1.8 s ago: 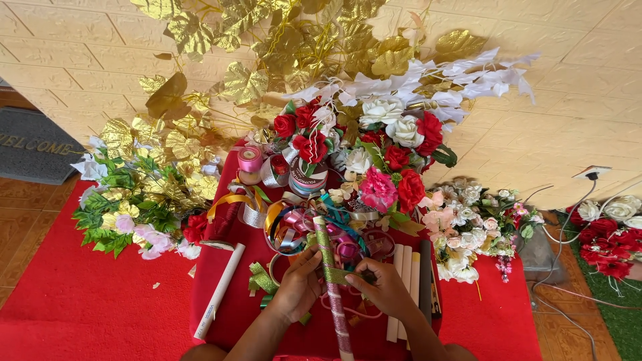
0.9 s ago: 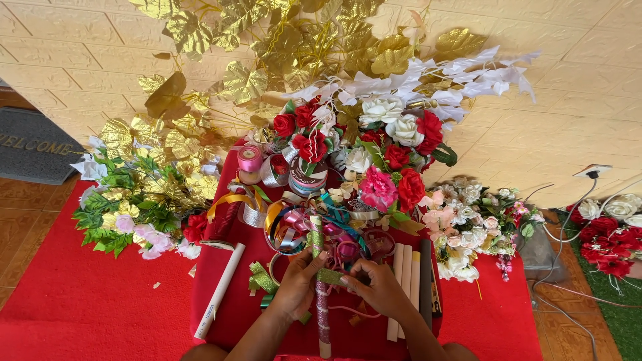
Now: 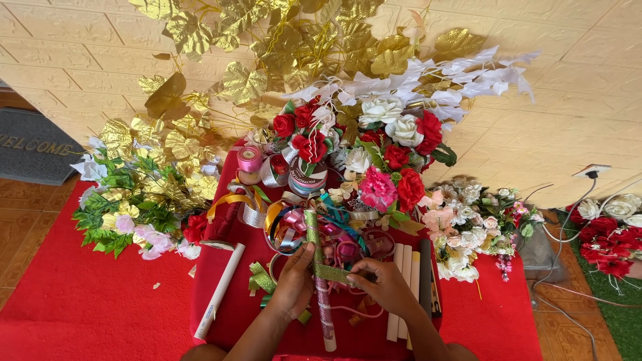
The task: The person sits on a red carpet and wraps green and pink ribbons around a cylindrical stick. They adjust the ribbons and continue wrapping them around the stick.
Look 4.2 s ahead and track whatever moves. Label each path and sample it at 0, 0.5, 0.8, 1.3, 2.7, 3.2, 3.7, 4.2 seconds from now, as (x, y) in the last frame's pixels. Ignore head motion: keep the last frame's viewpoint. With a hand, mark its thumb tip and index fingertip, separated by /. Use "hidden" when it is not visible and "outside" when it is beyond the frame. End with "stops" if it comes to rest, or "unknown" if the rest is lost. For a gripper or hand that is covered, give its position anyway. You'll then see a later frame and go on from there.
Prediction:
left hand: (312, 246)/(322, 245) (322, 253)/(323, 247) (320, 253)/(315, 246) (318, 249)/(326, 249) (316, 249)/(326, 240) (315, 250)/(327, 249) (332, 258)/(335, 249) (325, 255)/(321, 248)

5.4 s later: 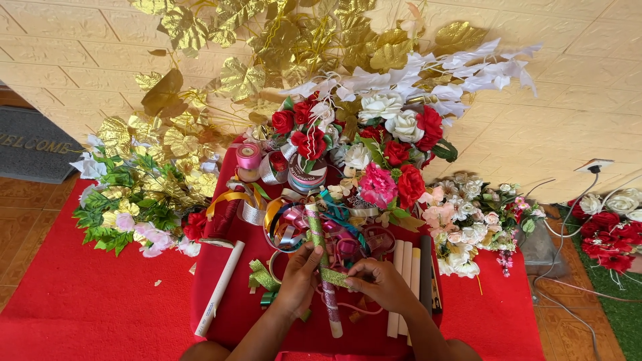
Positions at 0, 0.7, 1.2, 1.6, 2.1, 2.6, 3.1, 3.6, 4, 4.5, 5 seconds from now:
left hand: (320, 249)/(323, 252) (319, 248)/(327, 251) (317, 248)/(330, 247) (317, 248)/(329, 245) (334, 261)/(329, 246) (327, 257)/(318, 246) stops

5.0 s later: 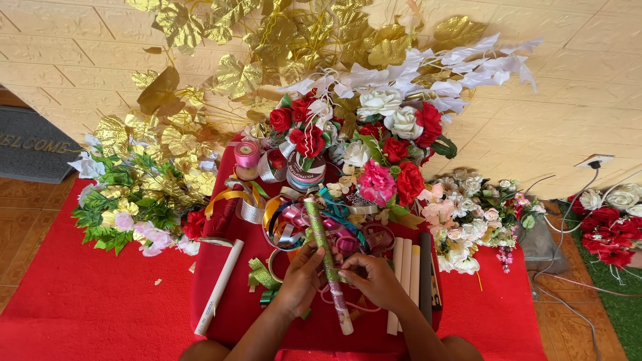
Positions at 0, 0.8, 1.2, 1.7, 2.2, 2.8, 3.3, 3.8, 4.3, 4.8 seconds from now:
stick wrapped in green glitter and pink ribbon: (329, 267) (331, 264) (313, 248) (291, 236) stops
left hand: (323, 251)/(326, 244) (341, 271)/(336, 243) (318, 249)/(310, 228) (300, 240)/(288, 212) (308, 242)/(291, 211) (309, 242)/(301, 224) (313, 247)/(304, 221) (313, 248)/(309, 223) stops
right hand: (340, 272)/(340, 271) (340, 272)/(340, 272) (344, 265)/(344, 248) (336, 273)/(320, 281) (337, 277)/(330, 255) (341, 272)/(339, 248) (352, 263)/(340, 254) (350, 266)/(345, 246) stops

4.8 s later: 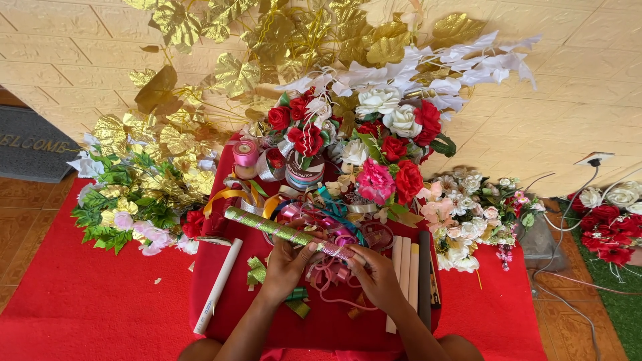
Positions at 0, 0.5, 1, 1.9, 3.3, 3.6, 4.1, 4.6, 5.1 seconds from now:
stick wrapped in green glitter and pink ribbon: (293, 237) (293, 239) (294, 241) (297, 239) (288, 308) stops
left hand: (314, 246)/(308, 222) (314, 246)/(299, 221) (314, 246)/(299, 223) (313, 249)/(312, 231) (309, 322)/(303, 309) (309, 321)/(294, 304) (310, 324)/(293, 303) (297, 323)/(291, 300) (305, 322)/(289, 298)
right hand: (351, 262)/(347, 244) (346, 265)/(343, 245) (341, 271)/(339, 248) (341, 279)/(340, 260) (335, 332)/(339, 320) (333, 333)/(336, 324) (332, 334)/(335, 325) (328, 338)/(335, 327) (323, 344)/(329, 334)

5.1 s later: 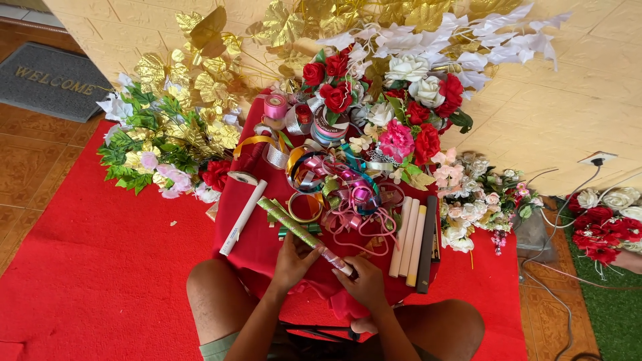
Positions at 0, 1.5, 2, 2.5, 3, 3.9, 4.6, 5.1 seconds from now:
stick wrapped in green glitter and pink ribbon: (305, 236) (322, 231) (271, 270) (253, 301) (249, 306) (299, 261) (343, 204) (345, 214)
shiny dark green ribbon strip: (302, 230) (302, 230) (302, 230) (288, 231) (300, 229) (368, 219) (372, 216) (369, 228)
left hand: (322, 249)/(308, 230) (309, 247)/(313, 239) (258, 260)/(279, 253) (248, 280)/(264, 278) (246, 288)/(261, 286) (306, 251)/(314, 248) (350, 193)/(362, 196) (346, 203)/(356, 205)
right hand: (335, 271)/(341, 264) (354, 263)/(349, 264) (310, 300)/(308, 296) (286, 242)/(274, 233) (287, 234)/(286, 231) (378, 212)/(373, 204) (380, 184)/(375, 182) (379, 196)/(375, 196)

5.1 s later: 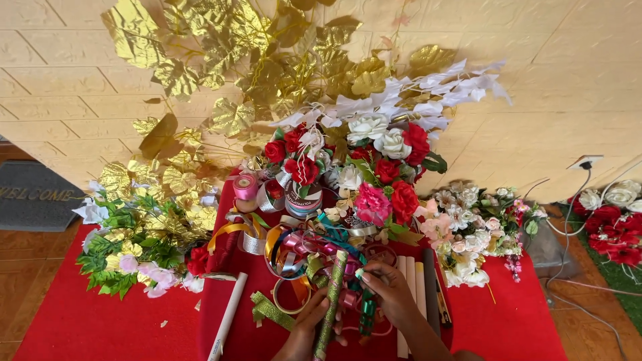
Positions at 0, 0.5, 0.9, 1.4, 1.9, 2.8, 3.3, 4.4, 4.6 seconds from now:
stick wrapped in green glitter and pink ribbon: (330, 309) (342, 312) (343, 313) (347, 313) (344, 326) (329, 335) stops
shiny dark green ribbon strip: (366, 305) (368, 297) (362, 293) (365, 292) (363, 308) (351, 309) stops
left hand: (328, 297)/(342, 292) (341, 303)/(350, 291) (344, 304)/(353, 295) (346, 306)/(354, 293) (340, 300)/(345, 305) (339, 301)/(332, 287) stops
right hand: (365, 275)/(361, 275) (364, 272)/(365, 270) (363, 271)/(365, 271) (363, 269)/(365, 261) (356, 284)/(353, 278) (345, 288)/(342, 273) (346, 288)/(351, 285) stops

